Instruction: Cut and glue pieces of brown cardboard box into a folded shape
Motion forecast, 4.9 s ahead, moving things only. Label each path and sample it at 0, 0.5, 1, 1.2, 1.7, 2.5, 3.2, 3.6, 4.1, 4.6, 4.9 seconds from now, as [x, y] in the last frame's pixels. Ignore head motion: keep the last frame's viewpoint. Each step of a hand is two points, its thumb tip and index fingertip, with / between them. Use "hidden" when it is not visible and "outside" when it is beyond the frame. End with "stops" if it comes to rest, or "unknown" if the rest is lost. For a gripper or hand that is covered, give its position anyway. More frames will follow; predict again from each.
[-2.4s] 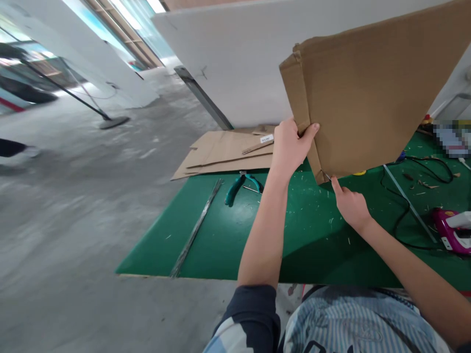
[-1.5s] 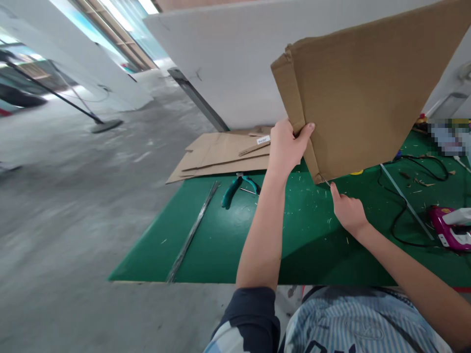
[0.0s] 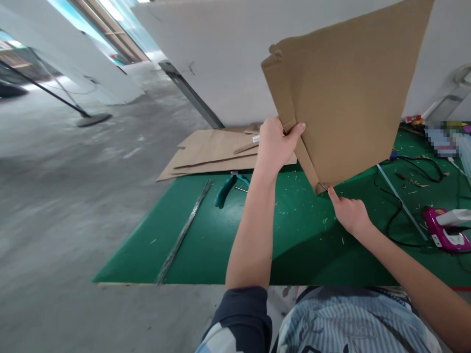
brown cardboard sheet: [344, 96] [384, 83] [390, 101] [366, 96] [339, 130] [350, 153] [349, 154] [352, 155] [420, 98] [399, 86] [385, 80]
black-handled knife: [326, 188] [328, 181] [326, 171] [326, 175] [323, 181] [324, 187] [333, 188] [348, 182] [400, 90] [355, 103] [348, 96]
left hand: [303, 126]/[303, 126] [325, 157]/[320, 147] [311, 169]/[313, 171] [314, 177]/[312, 176] [315, 185]/[314, 179] [320, 186]/[314, 174] [318, 186]/[320, 185] [321, 189]/[329, 182] [343, 138]/[343, 143] [312, 99]/[290, 134] [309, 91]/[285, 128]
right hand: [344, 206]/[329, 188] [341, 196]/[333, 182] [334, 174]/[332, 179] [333, 178]/[331, 181] [332, 191]/[328, 184] [336, 208]/[330, 189] [342, 206]/[338, 191] [355, 201]/[353, 185] [398, 133]/[398, 99] [384, 162]/[367, 108] [378, 158]/[355, 105]

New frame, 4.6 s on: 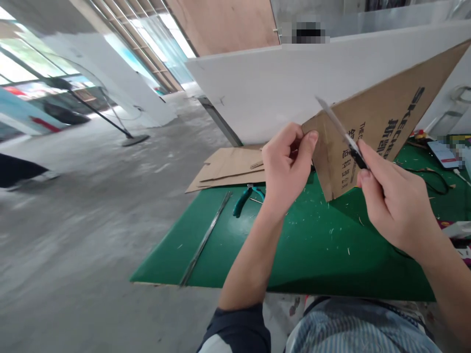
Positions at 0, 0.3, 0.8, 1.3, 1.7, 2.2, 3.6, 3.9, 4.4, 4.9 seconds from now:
brown cardboard sheet: [375, 123] [365, 120] [361, 115] [354, 115] [356, 109] [358, 116] [341, 126] [342, 142] [343, 144] [353, 126]
black-handled knife: [344, 135] [338, 133] [334, 118] [331, 124] [323, 112] [328, 124] [328, 156] [331, 168] [330, 174] [321, 165]
left hand: [314, 134]/[299, 157] [312, 129]/[295, 153] [312, 125]/[297, 147] [310, 122]/[288, 144] [312, 123]/[289, 143] [314, 121]/[291, 141] [307, 123]/[287, 143] [305, 139]/[291, 153] [300, 127]/[290, 132] [297, 113]/[304, 109]
right hand: [369, 177]/[354, 138] [362, 175]/[345, 137] [358, 155]/[341, 129] [354, 157]/[340, 133] [344, 144]/[332, 126] [347, 158]/[336, 133] [343, 179]/[335, 158] [343, 185]/[336, 171] [339, 189]/[332, 172] [334, 182]/[326, 164]

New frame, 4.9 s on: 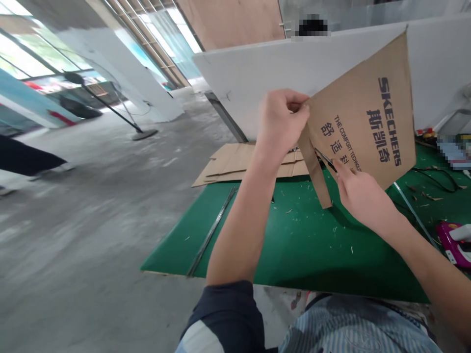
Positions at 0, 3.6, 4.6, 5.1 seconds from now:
brown cardboard sheet: [362, 123] [348, 181] [350, 186] [360, 192]
black-handled knife: [327, 162] [370, 216] [356, 214] [352, 207]
left hand: [305, 109]/[312, 104] [308, 176]/[309, 173] [330, 163]/[335, 153] [320, 187]/[316, 186]
right hand: [341, 180]/[332, 161] [369, 220]/[368, 223] [376, 235]/[364, 216] [368, 224]/[358, 208]

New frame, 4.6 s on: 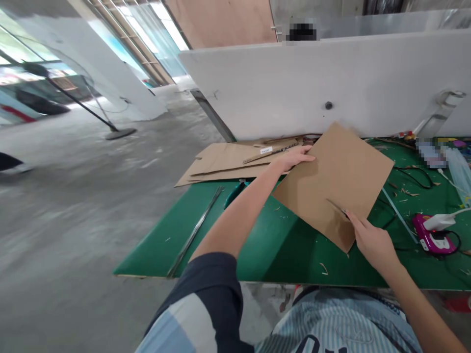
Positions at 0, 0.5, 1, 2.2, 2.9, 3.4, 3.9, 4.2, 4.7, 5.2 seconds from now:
brown cardboard sheet: [335, 183] [344, 188] [345, 184] [345, 189] [344, 188] [346, 189] [350, 188] [339, 175] [319, 143] [320, 141]
black-handled knife: [340, 209] [336, 203] [311, 182] [308, 183] [309, 184] [310, 182] [314, 182] [312, 153] [302, 125] [300, 128]
left hand: [315, 161]/[320, 152] [305, 184]/[302, 184] [315, 209]/[315, 205] [306, 192]/[306, 192] [300, 195]/[306, 194] [302, 192]/[303, 194] [312, 190]/[303, 192] [302, 163]/[299, 160] [286, 134]/[282, 133] [285, 140]/[282, 141]
right hand: [358, 228]/[347, 211] [351, 218]/[342, 204] [323, 188]/[315, 180] [319, 190]/[311, 183] [323, 191]/[313, 182] [319, 187]/[312, 183] [322, 186]/[313, 182] [328, 164]/[317, 152] [325, 158]/[313, 129] [324, 162]/[310, 133]

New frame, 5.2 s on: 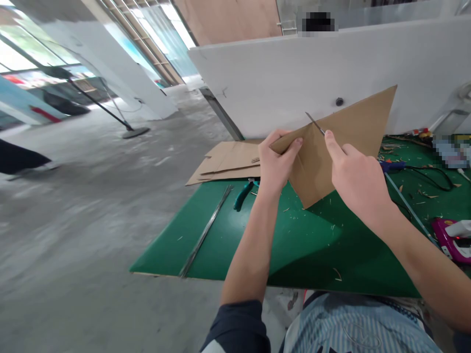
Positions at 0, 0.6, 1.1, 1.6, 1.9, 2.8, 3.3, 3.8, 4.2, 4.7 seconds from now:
black-handled knife: [318, 126] [318, 124] [321, 131] [324, 138] [322, 136] [325, 147] [328, 157] [327, 156] [330, 161] [325, 157]
left hand: [301, 139]/[298, 140] [304, 141]/[299, 144] [304, 142]/[298, 146] [303, 142]/[298, 147] [304, 143]/[300, 147] [304, 142]/[298, 149] [303, 142]/[296, 151] stops
right hand: [344, 162]/[328, 131] [346, 162]/[329, 132] [348, 162]/[331, 136] [349, 171]/[332, 145] [349, 167]/[331, 142] [346, 175]/[331, 153] [351, 187]/[335, 165] [350, 184]/[333, 164] [346, 189]/[335, 168] [341, 183]/[330, 162]

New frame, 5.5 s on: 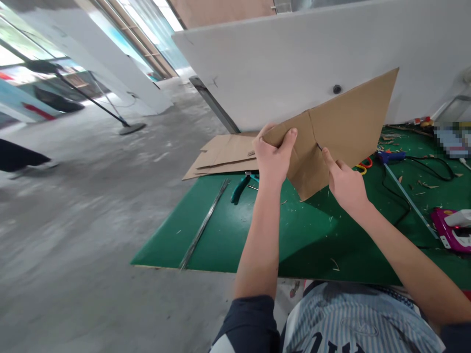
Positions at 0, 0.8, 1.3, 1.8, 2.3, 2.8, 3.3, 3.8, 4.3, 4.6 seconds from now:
black-handled knife: [320, 147] [324, 155] [325, 160] [327, 163] [319, 155] [326, 166] [325, 165] [323, 164] [326, 173] [325, 173]
left hand: [294, 130]/[284, 142] [294, 129]/[284, 143] [294, 129]/[283, 144] [295, 130]/[285, 143] [290, 126]/[278, 141] [293, 128]/[285, 142] [290, 125]/[279, 139] [292, 126]/[282, 139] [290, 125]/[281, 137] [287, 123]/[279, 136]
right hand: [336, 173]/[324, 151] [343, 182]/[327, 160] [342, 185]/[329, 166] [343, 188]/[330, 170] [335, 179]/[323, 157] [343, 190]/[330, 170] [342, 189]/[329, 169] [338, 186]/[326, 166] [343, 194]/[329, 177] [341, 194]/[330, 177]

